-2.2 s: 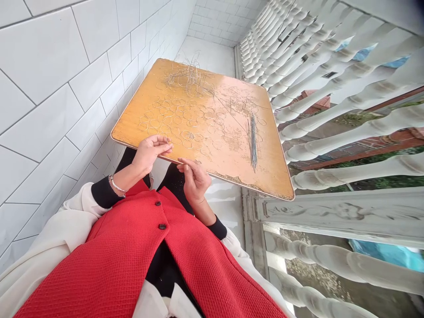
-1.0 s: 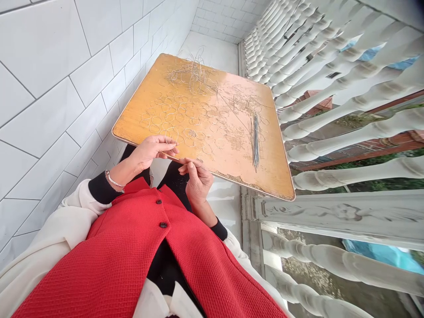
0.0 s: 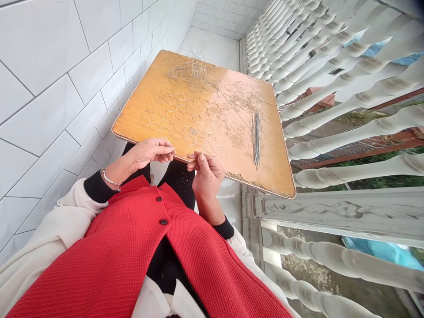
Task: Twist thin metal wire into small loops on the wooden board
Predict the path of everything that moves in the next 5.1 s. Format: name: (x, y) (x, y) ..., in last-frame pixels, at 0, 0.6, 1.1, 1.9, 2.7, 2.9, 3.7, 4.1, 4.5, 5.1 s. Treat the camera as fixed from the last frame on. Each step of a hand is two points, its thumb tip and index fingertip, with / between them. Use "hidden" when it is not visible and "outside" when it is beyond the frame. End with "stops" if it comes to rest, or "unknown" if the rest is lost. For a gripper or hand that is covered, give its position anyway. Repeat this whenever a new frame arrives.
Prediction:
thin silver wire piece: (182, 157) (180, 156) (181, 157) (181, 153) (183, 157) (181, 153) (170, 157) (184, 168) (177, 164) (170, 163)
left hand: (176, 149)/(174, 154) (175, 144)/(172, 147) (173, 149)/(170, 154) (174, 143)/(170, 150) (182, 156)/(179, 156) (180, 143)/(179, 146) (181, 146)/(177, 148) (169, 129)/(165, 123) (179, 142)/(176, 146) (179, 144)/(179, 151)
right hand: (201, 154)/(195, 155) (196, 157)/(192, 156) (200, 155)/(193, 157) (203, 147)/(196, 148) (193, 149)/(183, 149) (190, 168)/(180, 161) (171, 164)/(165, 161) (188, 157)/(184, 157) (183, 160)/(178, 159) (170, 164)/(164, 166)

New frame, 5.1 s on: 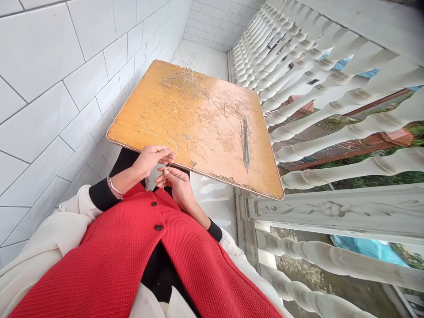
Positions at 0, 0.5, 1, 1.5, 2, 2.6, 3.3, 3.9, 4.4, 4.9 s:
thin silver wire piece: (165, 168) (159, 167) (155, 168) (167, 162) (165, 156) (164, 157) (162, 157) (164, 156) (164, 154) (170, 152)
left hand: (173, 149)/(173, 156) (175, 148)/(174, 154) (173, 145)/(170, 147) (166, 148)/(162, 151) (160, 144)/(158, 146) (165, 156)/(162, 160) (161, 157)/(162, 157) (163, 155)/(165, 153) (163, 156)/(166, 149) (160, 160)/(162, 162)
right hand: (164, 169)/(159, 171) (153, 170)/(150, 177) (155, 172)/(150, 173) (177, 166)/(176, 170) (180, 160)/(175, 156) (168, 160)/(164, 155) (163, 166)/(158, 159) (166, 161)/(160, 160) (164, 160)/(159, 163) (168, 157)/(167, 163)

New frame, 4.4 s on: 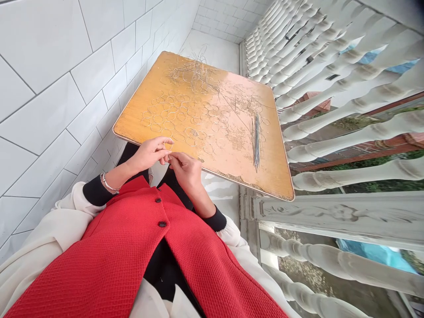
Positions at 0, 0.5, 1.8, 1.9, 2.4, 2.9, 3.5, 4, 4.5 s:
thin silver wire piece: (171, 150) (177, 148) (175, 153) (174, 153) (171, 169) (165, 175) (172, 169) stops
left hand: (169, 152)/(174, 146) (166, 156)/(169, 159) (169, 161)/(170, 160) (171, 161)/(172, 159) (170, 163)/(166, 165) (169, 171)/(166, 173) (172, 165)/(170, 168) stops
right hand: (171, 157)/(166, 160) (175, 154)/(174, 159) (171, 160)/(170, 166) (169, 161)/(169, 167) (179, 152)/(175, 159) (172, 160)/(171, 165) (179, 151)/(178, 154) (176, 153)/(174, 158) (176, 153)/(171, 157)

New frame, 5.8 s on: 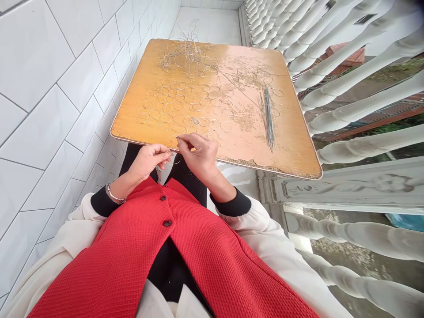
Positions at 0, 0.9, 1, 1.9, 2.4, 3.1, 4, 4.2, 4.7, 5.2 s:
thin silver wire piece: (175, 156) (175, 161) (175, 161) (175, 162) (174, 158) (166, 138) (173, 157) (167, 139) (162, 138) (166, 140)
left hand: (174, 154)/(169, 158) (174, 159)/(170, 161) (174, 160)/(171, 158) (175, 157)/(171, 160) (171, 160)/(168, 164) (168, 145)/(166, 150) (172, 154)/(168, 159) (169, 148)/(165, 154) (165, 144)/(163, 150) (166, 144)/(166, 149)
right hand: (180, 139)/(174, 143) (178, 139)/(174, 143) (178, 139)/(175, 143) (179, 141)/(173, 145) (180, 143)/(172, 148) (174, 154)/(170, 157) (175, 141)/(166, 143) (187, 134)/(182, 125) (173, 149)/(169, 149) (174, 146)/(166, 143)

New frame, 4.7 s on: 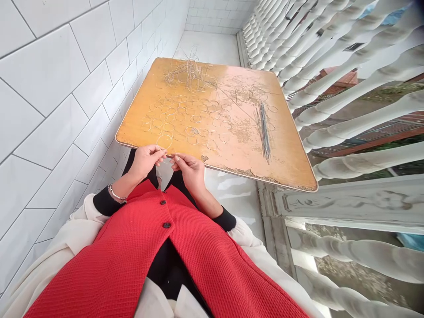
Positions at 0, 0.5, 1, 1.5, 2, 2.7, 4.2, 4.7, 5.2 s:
thin silver wire piece: (165, 145) (169, 147) (166, 149) (169, 151) (171, 152) (170, 152) (173, 156) (172, 156) (168, 150)
left hand: (167, 151)/(165, 157) (168, 151)/(168, 156) (166, 150)/(164, 154) (170, 158)/(168, 162) (170, 161)/(168, 165) (168, 157)/(166, 161) (172, 160)/(171, 168) (172, 160)/(171, 169) (167, 154)/(167, 162)
right hand: (175, 156)/(170, 156) (176, 154)/(168, 150) (178, 152)/(171, 153) (176, 158)/(172, 161) (176, 161)/(171, 158) (175, 163)/(167, 159) (176, 157)/(173, 162) (174, 157)/(172, 161) (173, 162)/(171, 167)

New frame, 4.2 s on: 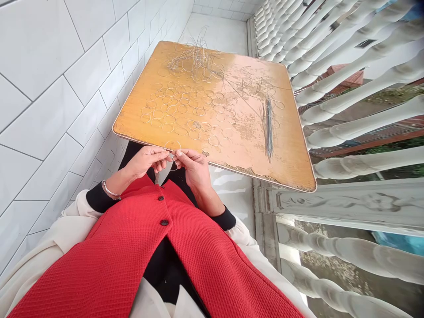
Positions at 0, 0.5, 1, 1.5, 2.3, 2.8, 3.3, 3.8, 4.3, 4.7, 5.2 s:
thin silver wire piece: (173, 150) (172, 150) (168, 143) (168, 144) (169, 145) (170, 145) (177, 146) (175, 161) (175, 160) (178, 141) (179, 145)
left hand: (172, 154)/(170, 162) (171, 154)/(170, 163) (166, 147)/(166, 156) (165, 149)/(165, 158) (167, 150)/(168, 158) (169, 151)/(167, 159) (168, 153)/(170, 159) (169, 154)/(169, 160) (169, 155)/(167, 161) (168, 150)/(164, 158) (167, 154)/(167, 159)
right hand: (176, 151)/(172, 156) (174, 151)/(171, 155) (172, 157)/(170, 161) (174, 156)/(166, 153) (172, 156)/(166, 155) (170, 156)/(168, 153) (175, 150)/(175, 154) (183, 146)/(175, 143) (181, 146)/(176, 148) (174, 156)/(174, 158) (172, 155)/(173, 159)

